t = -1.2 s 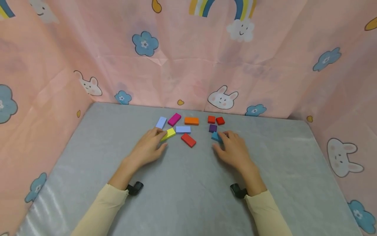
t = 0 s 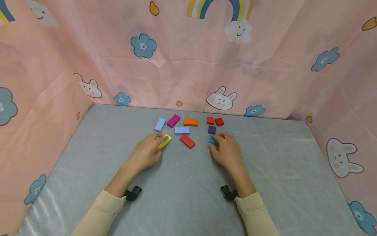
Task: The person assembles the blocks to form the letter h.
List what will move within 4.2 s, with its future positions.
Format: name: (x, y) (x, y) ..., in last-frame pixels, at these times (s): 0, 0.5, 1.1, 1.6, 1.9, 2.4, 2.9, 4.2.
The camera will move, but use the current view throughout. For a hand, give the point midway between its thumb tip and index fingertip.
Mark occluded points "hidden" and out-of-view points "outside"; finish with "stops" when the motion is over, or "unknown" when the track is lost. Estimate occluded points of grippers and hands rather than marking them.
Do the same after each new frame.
long yellow block: (163, 144) (162, 152) (160, 161) (160, 165) (160, 166) (161, 174) (162, 184) (161, 188)
long teal block: (219, 142) (218, 142) (218, 142) (218, 142) (217, 142) (216, 142) (205, 139) (171, 152)
left hand: (170, 143) (172, 153) (171, 161) (168, 165) (168, 166) (168, 174) (169, 183) (168, 191)
right hand: (216, 140) (215, 141) (219, 140) (221, 141) (219, 141) (219, 141) (209, 139) (175, 152)

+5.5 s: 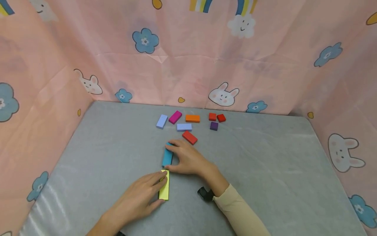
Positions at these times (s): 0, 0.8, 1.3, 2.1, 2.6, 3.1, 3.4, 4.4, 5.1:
left hand: (172, 189) (172, 189) (172, 189) (172, 189) (173, 175) (175, 169) stops
right hand: (171, 156) (171, 157) (170, 156) (169, 156) (174, 147) (181, 141) (185, 138) (190, 139) (191, 141)

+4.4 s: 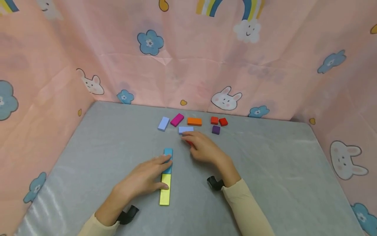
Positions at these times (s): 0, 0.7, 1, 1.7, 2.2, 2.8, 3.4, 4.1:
red rectangular block: (191, 142) (190, 144) (189, 145) (179, 139) (171, 140) stops
right hand: (192, 142) (193, 144) (192, 145) (183, 140) (174, 140) (173, 141) (173, 142) (179, 134)

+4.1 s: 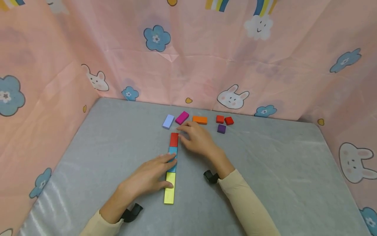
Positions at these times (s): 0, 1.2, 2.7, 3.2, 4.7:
light periwinkle block: (168, 121) (167, 122) (175, 126) stops
magenta block: (182, 117) (182, 117) (192, 117) stops
right hand: (184, 133) (169, 122) (179, 126) stops

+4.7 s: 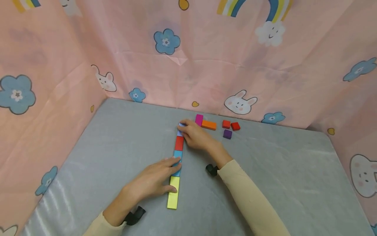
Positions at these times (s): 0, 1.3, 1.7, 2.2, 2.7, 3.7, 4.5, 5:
light periwinkle block: (197, 133) (197, 133) (196, 134) (202, 143) (206, 150) (211, 167) (216, 185) (218, 192)
right hand: (184, 131) (196, 133) (196, 137) (204, 144) (208, 149) (213, 168) (218, 185) (220, 191)

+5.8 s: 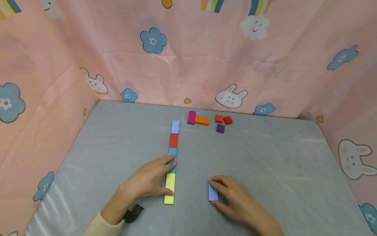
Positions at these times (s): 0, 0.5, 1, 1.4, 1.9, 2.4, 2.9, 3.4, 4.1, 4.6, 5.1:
right hand: (215, 191) (214, 193) (214, 192) (214, 194) (214, 195) (214, 194) (216, 188) (217, 166) (210, 143) (206, 133) (201, 128)

